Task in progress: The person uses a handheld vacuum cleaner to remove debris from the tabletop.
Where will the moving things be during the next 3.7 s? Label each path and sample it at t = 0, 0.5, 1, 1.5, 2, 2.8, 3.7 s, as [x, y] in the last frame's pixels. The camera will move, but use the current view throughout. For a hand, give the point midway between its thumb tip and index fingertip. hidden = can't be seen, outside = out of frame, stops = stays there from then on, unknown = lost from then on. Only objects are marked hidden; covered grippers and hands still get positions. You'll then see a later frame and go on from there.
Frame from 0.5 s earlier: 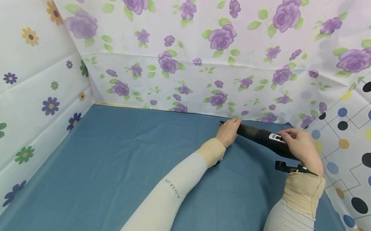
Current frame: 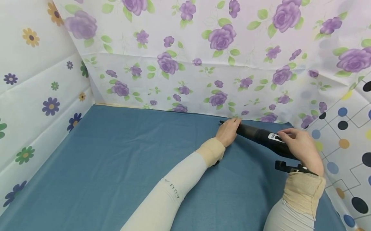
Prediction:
black handheld vacuum cleaner: [262, 136] [262, 137] [258, 135] [248, 132] [225, 125] [197, 122] [192, 127]
left hand: [235, 126] [235, 127] [231, 125] [220, 122] [199, 119] [172, 119] [168, 123]
right hand: [273, 132] [272, 134] [270, 133] [258, 129] [234, 122] [207, 120] [202, 129]

